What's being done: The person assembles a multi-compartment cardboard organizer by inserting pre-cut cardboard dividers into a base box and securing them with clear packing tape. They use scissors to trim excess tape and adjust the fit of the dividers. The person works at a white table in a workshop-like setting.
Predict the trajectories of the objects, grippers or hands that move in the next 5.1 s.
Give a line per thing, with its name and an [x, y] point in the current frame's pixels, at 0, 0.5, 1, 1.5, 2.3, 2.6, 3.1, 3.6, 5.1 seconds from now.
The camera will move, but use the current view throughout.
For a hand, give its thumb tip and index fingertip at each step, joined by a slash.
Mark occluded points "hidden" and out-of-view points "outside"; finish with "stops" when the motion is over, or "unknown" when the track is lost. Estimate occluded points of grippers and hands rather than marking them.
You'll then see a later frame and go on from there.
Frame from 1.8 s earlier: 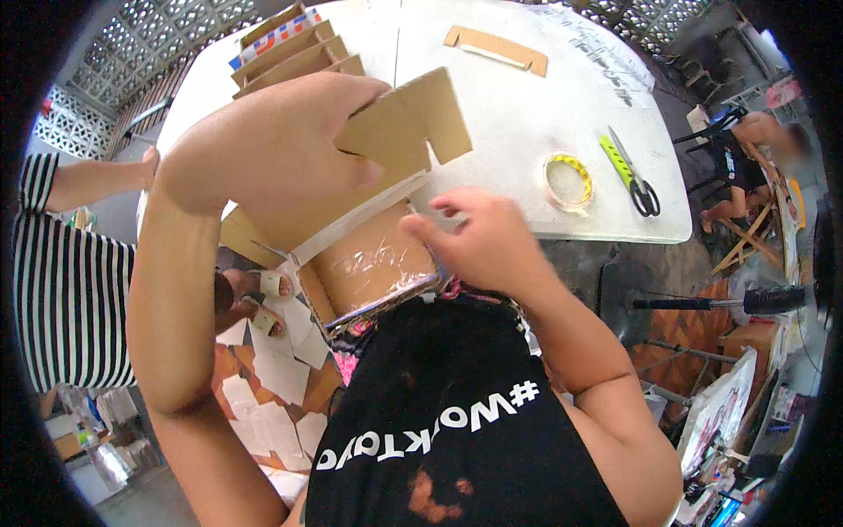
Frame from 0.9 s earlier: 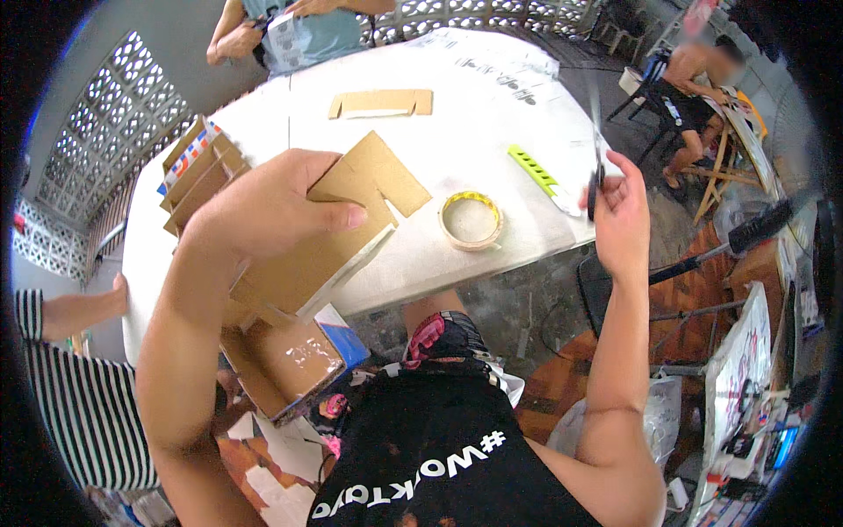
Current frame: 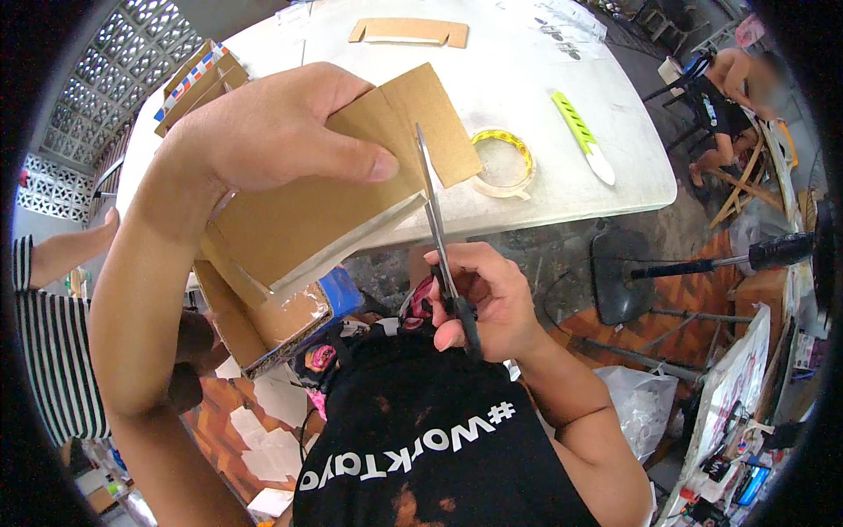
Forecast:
black-handled scissors: [441, 250] [438, 249] [443, 242] [443, 237] [454, 233] [443, 223] [434, 232] [405, 229] [546, 105]
slotted brown cardboard divider: [336, 204] [336, 213] [346, 215] [351, 234] [357, 249] [353, 236] [336, 202] [293, 213] [317, 187]
left hand: [387, 180]/[385, 147] [387, 189]/[384, 156] [399, 198]/[392, 172] [404, 214]/[396, 196] [417, 228]/[402, 213] [413, 219]/[404, 200] [392, 169]/[382, 156] [351, 198]/[342, 173] [375, 131]/[375, 115]
right hand: [425, 353]/[430, 260] [415, 335]/[430, 267] [417, 316]/[437, 267] [419, 306]/[425, 268] [420, 298]/[430, 267] [416, 294]/[430, 269] [417, 312]/[414, 247] [404, 306]/[397, 247] [556, 106]/[562, 102]

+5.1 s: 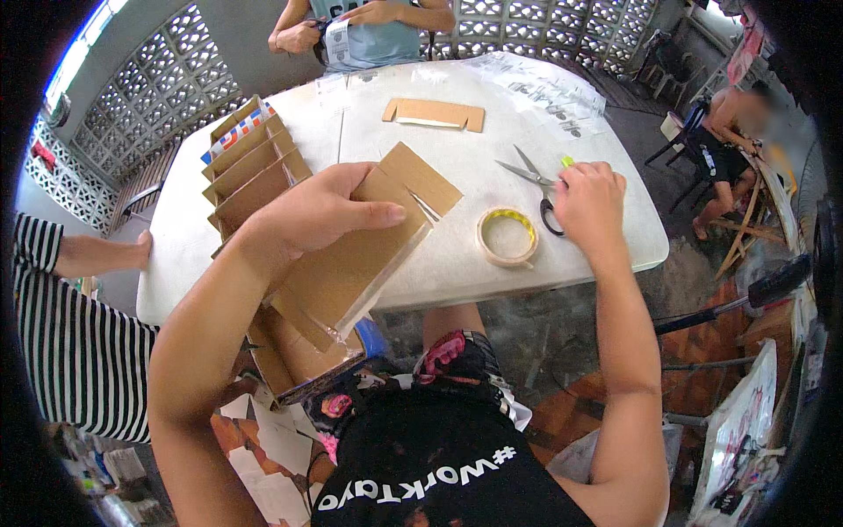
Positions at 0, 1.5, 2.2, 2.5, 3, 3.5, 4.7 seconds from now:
slotted brown cardboard divider: [358, 253] [389, 188] [285, 272] [322, 252] [279, 300] [285, 299] [311, 319]
left hand: [408, 213]/[405, 197] [414, 221]/[411, 184] [310, 255]/[310, 190] [300, 284]/[295, 238] [227, 357]/[216, 322] [239, 342]/[233, 330] [257, 358]/[253, 352]
right hand: [552, 185]/[558, 180] [589, 306]/[591, 308] [623, 352]/[625, 348] [362, 272]/[350, 254] [357, 283]/[346, 270] [357, 276]/[352, 264] [384, 284]/[373, 276]

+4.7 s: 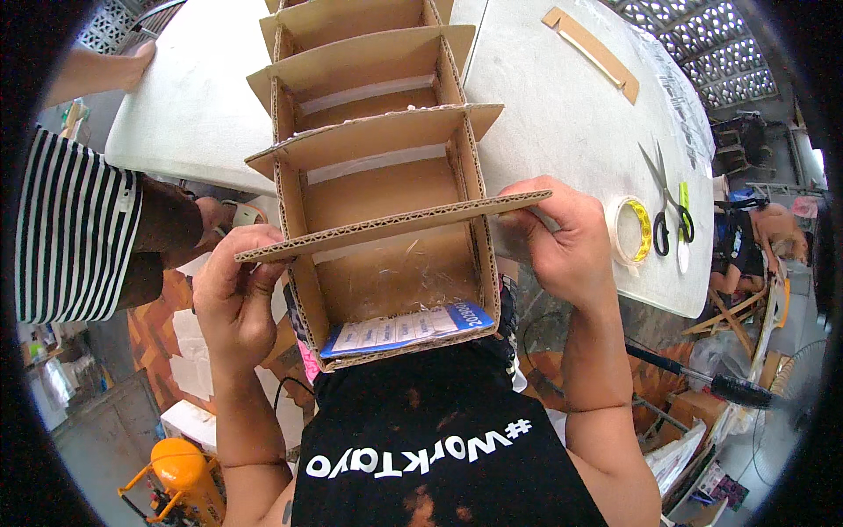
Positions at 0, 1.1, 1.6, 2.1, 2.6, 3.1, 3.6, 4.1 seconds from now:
slotted brown cardboard divider: [395, 225] [414, 174] [414, 190] [405, 194] [404, 198] [413, 189] [410, 207] [422, 180]
long cardboard organizer box: [373, 119] [403, 82] [413, 97] [408, 96] [403, 108] [406, 101] [410, 115] [412, 94]
left hand: [278, 256]/[277, 248] [282, 148]/[313, 181] [300, 198]/[312, 199] [302, 211]/[307, 202] [302, 225]/[311, 204] [299, 174]/[327, 173] [309, 194]/[311, 183] [327, 184]/[282, 150]
right hand: [510, 217]/[505, 203] [521, 67]/[527, 97] [516, 91]/[521, 121] [515, 90]/[519, 120] [495, 112]/[503, 127] [455, 103]/[501, 135] [445, 117]/[498, 145] [454, 116]/[489, 134]

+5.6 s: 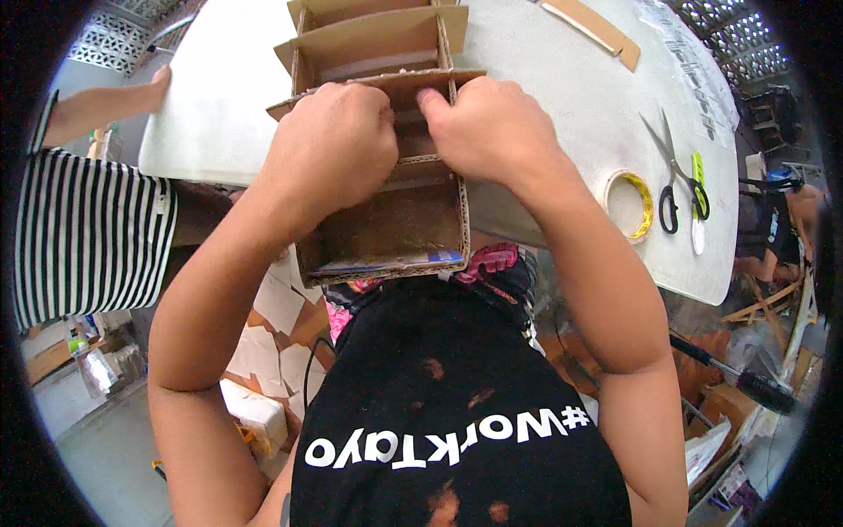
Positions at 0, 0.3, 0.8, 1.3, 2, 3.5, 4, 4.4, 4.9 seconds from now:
slotted brown cardboard divider: [415, 169] [425, 174] [421, 164] [448, 165] [439, 158] [432, 177] [382, 172] [382, 158] [181, 240]
long cardboard organizer box: [375, 66] [375, 85] [365, 88] [375, 84] [372, 84] [373, 58] [364, 37] [370, 38] [307, 83]
left hand: [374, 122]/[366, 128] [382, 134]/[377, 133] [408, 144]/[410, 142] [411, 146]/[415, 149] [400, 152]/[398, 148] [419, 144]/[405, 153] [246, 184]/[252, 166] [320, 246]/[338, 210] [165, 283]/[182, 268]
right hand: [435, 100]/[466, 120] [432, 100]/[470, 122] [389, 243]/[413, 236] [367, 237]/[408, 227] [389, 247]/[413, 246] [346, 253]/[398, 251] [345, 278]/[373, 260] [566, 172]/[563, 180] [556, 180]/[557, 182]

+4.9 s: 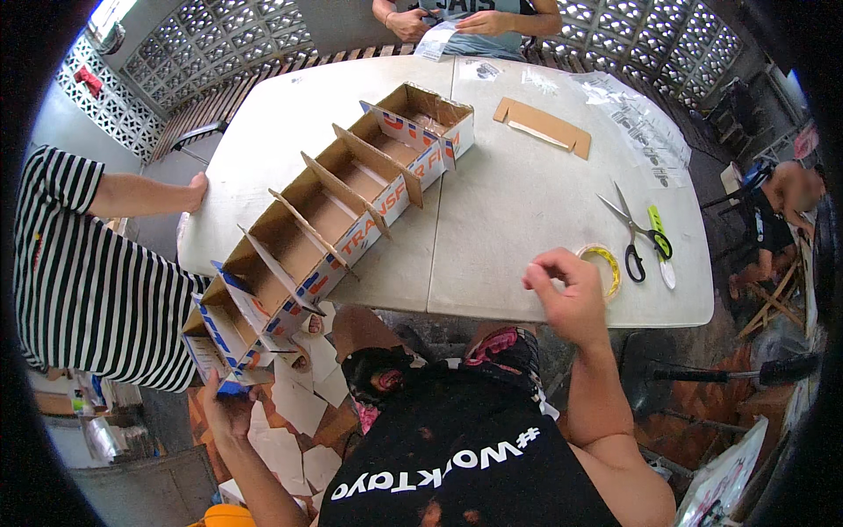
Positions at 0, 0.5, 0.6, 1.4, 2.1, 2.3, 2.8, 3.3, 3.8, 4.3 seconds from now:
slotted brown cardboard divider: [227, 336] [207, 291] [202, 290] [211, 271] [225, 232] [218, 230] [210, 241] [210, 241] [213, 239] [218, 235]
long cardboard organizer box: [329, 211] [353, 222] [358, 224] [364, 220] [377, 227] [356, 234] [344, 236] [344, 241] [354, 234] [366, 231]
left hand: [208, 371]/[223, 361] [172, 304]/[184, 303] [157, 296]/[140, 294] [448, 235]/[452, 228] [415, 282]/[423, 280] [429, 283]/[439, 268] [320, 231]/[299, 201] [319, 231]/[298, 200] [317, 231]/[298, 201] [312, 231]/[293, 200]
right hand: [532, 270]/[533, 272] [507, 225]/[516, 227] [499, 213]/[511, 216] [486, 231]/[499, 236] [471, 313]/[484, 318] [473, 314]/[482, 316] [476, 306]/[480, 308] [470, 310]/[477, 310] [466, 314]/[475, 314] [460, 316]/[475, 320]

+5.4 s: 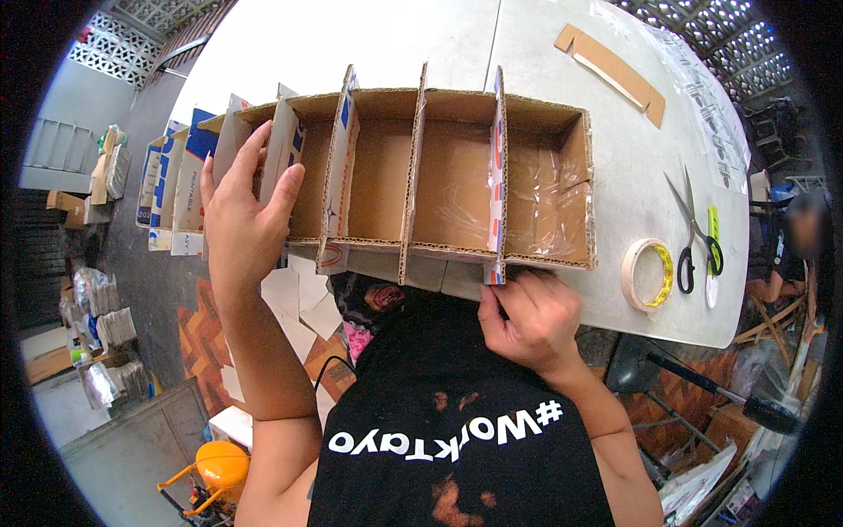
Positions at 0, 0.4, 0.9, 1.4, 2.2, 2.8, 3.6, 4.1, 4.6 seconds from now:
slotted brown cardboard divider: [165, 184] [165, 184] [165, 184] [167, 166] [173, 139] [230, 48] [231, 43] [231, 41] [269, 4]
long cardboard organizer box: [349, 174] [346, 176] [346, 179] [343, 177] [344, 194] [359, 210] [327, 190] [353, 138] [328, 182]
left hand: [297, 168]/[271, 126] [297, 168]/[270, 127] [269, 140]/[256, 112] [288, 83]/[273, 90] [333, 91]/[336, 97] [317, 104]/[309, 105] [329, 88]/[328, 85] [326, 64]/[327, 59] [327, 88]/[329, 82]
right hand: [491, 294]/[499, 295] [490, 294]/[498, 296] [490, 294]/[499, 297] [489, 298]/[496, 299] [608, 300]/[622, 279] [499, 347]/[525, 294] [546, 260]/[536, 260] [556, 268]/[557, 260] [525, 190]/[509, 162]

